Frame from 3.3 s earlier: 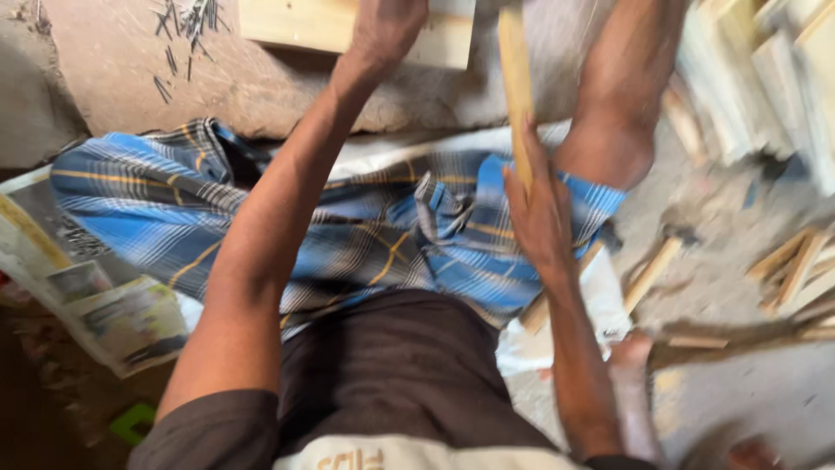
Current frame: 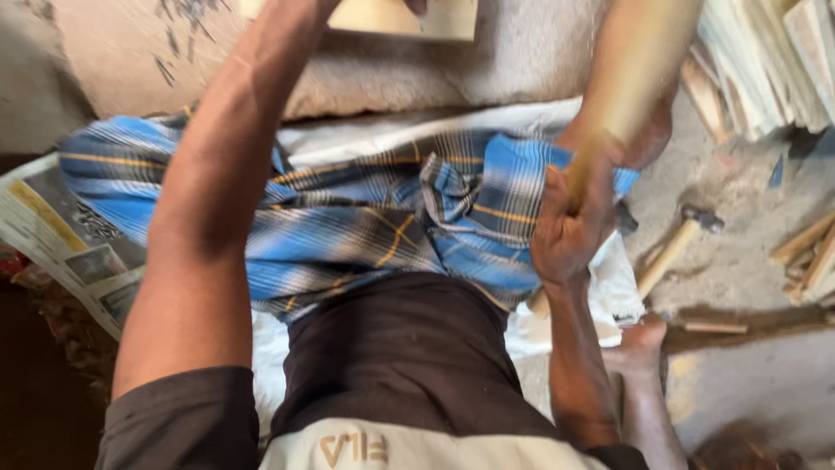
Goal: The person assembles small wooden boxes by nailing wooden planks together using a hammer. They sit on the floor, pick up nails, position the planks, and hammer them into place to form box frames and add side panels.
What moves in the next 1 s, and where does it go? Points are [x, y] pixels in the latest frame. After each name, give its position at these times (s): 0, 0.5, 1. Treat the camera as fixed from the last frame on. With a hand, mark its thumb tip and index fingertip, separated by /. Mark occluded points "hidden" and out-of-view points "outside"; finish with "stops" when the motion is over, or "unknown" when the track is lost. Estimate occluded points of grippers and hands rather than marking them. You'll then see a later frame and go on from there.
wooden-handled cross-peen hammer: [633, 78] [523, 161] [513, 185]
right hand: [552, 172]/[586, 153] [510, 223]/[539, 179] [527, 174]/[552, 138]

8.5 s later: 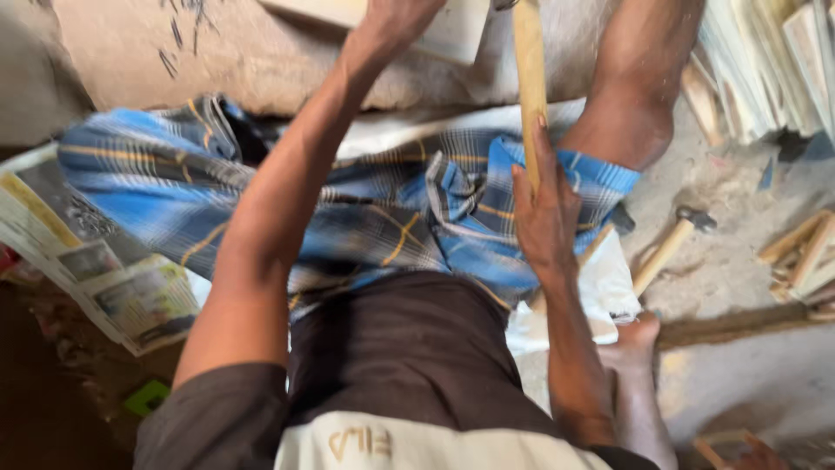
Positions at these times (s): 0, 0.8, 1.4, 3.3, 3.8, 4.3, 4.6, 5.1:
wooden-handled cross-peen hammer: [531, 78] [522, 156] [525, 156] [544, 111] [534, 92] [557, 110] [493, 220] [479, 231]
wooden box with plank bottom: [391, 18] outside outside hidden hidden hidden outside outside
left hand: outside/[431, 6] outside outside unknown
right hand: [509, 182]/[537, 137] [499, 225]/[531, 185] [502, 222]/[532, 186] [529, 181]/[557, 139] [533, 178]/[562, 141] [517, 209]/[541, 179] [472, 269]/[500, 230] [462, 287]/[496, 248]

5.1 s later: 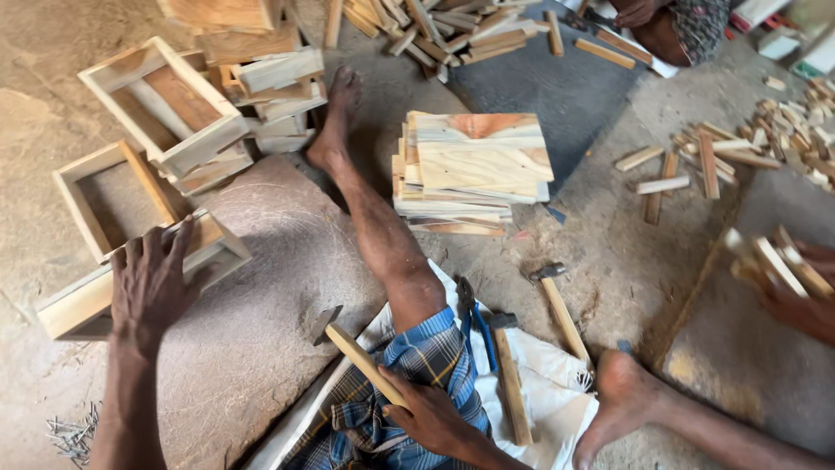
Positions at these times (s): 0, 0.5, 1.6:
wooden-handled cross-peen hammer: [363, 363] [365, 319] [344, 327]
wooden box with plank bottom: [146, 277] [220, 233] [189, 265]
left hand: [198, 266]/[188, 217] [173, 225]/[130, 198] [160, 274]/[96, 259]
right hand: [386, 411]/[385, 363] [382, 373]/[386, 329] [353, 355]/[348, 312]

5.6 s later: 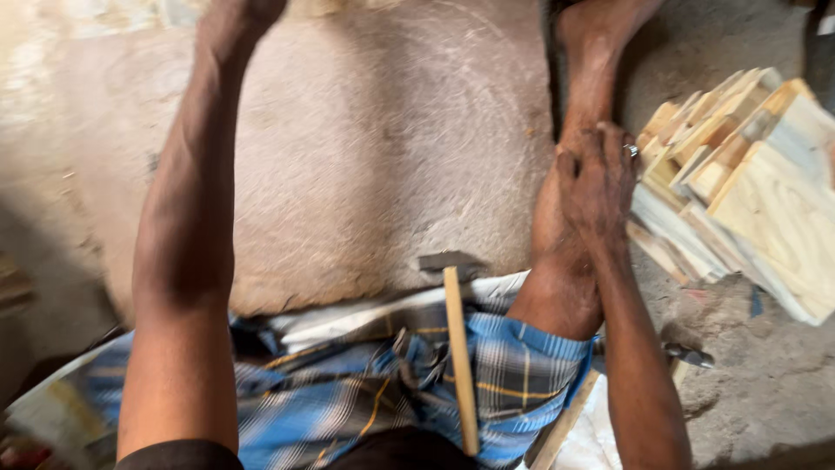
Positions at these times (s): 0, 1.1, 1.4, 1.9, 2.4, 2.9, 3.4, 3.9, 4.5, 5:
wooden-handled cross-peen hammer: [458, 346] [453, 342] [458, 350] [488, 342] [569, 246] [504, 249] [457, 312] [461, 363] stops
open rectangular wooden frame: hidden [359, 191] [355, 202] [385, 183] [380, 193] [400, 190] [391, 195] [372, 190] [370, 214] [376, 214]
right hand: [564, 155]/[586, 135] [434, 381]/[460, 341] [438, 389]/[456, 337] [465, 394]/[498, 340] [542, 349]/[590, 317] [431, 344]/[438, 325] [441, 406]/[466, 360] [471, 318]/[481, 313] [451, 262]/[452, 254] [453, 257]/[451, 248]

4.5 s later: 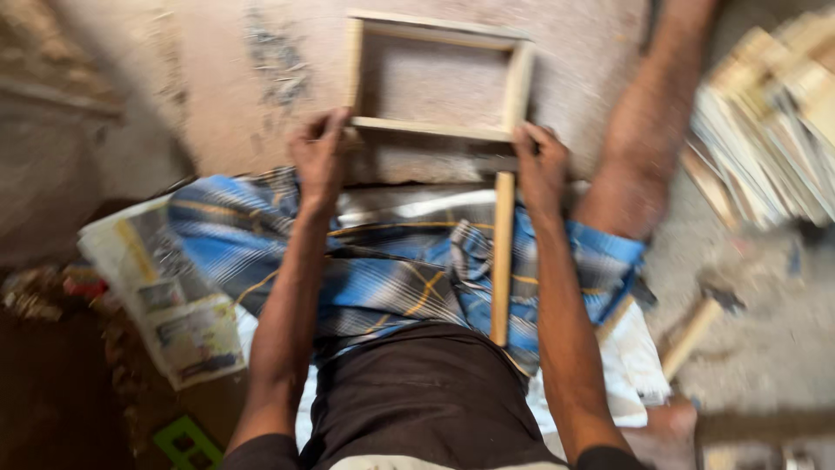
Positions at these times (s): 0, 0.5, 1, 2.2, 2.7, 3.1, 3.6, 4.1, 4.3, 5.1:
set of thin wooden planks: outside outside outside outside outside outside outside [591, 117] [526, 131] [493, 120]
left hand: [345, 111]/[348, 115] [347, 124]/[348, 125] [306, 104]/[240, 98] [277, 39]/[257, 9] [319, 87]/[300, 54] [352, 88]/[342, 67] [407, 118]/[404, 102] [566, 131]/[540, 1] [531, 96]/[520, 67] [470, 71]/[466, 65]
right hand: [517, 130]/[517, 128] [518, 130]/[516, 124] [520, 132]/[524, 120] [522, 136]/[524, 124] [567, 187]/[567, 177] outside outside [700, 158]/[668, 174] [597, 162]/[578, 183] [533, 149]/[531, 165]

